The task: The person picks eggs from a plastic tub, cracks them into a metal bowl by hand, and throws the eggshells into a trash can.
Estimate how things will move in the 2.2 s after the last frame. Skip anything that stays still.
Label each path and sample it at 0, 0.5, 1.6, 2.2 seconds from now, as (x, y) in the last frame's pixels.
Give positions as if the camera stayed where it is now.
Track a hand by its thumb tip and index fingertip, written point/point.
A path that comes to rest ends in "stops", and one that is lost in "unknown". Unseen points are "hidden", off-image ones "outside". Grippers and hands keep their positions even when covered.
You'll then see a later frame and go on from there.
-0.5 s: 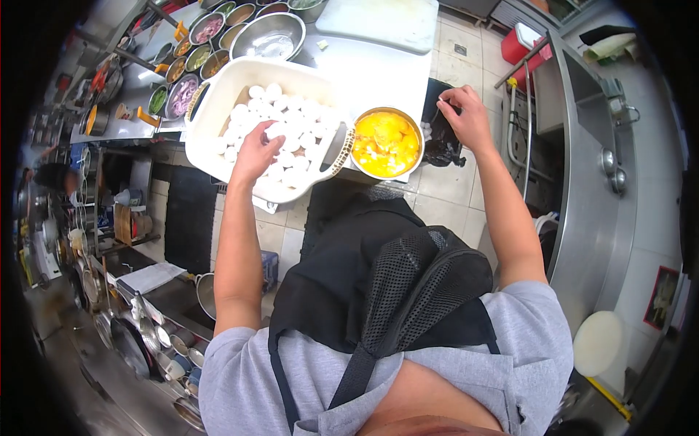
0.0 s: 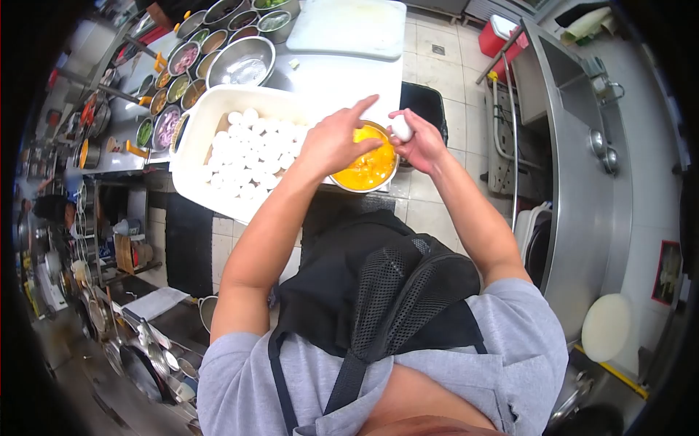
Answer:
white egg: (401, 128) (403, 137) (366, 131) (409, 78)
left hand: (373, 143)/(374, 99) (293, 152)/(276, 116) (241, 188)/(227, 159) (289, 195)/(260, 169)
right hand: (407, 111)/(393, 116) (400, 144)/(399, 125) (352, 137)/(367, 122) (397, 90)/(389, 69)

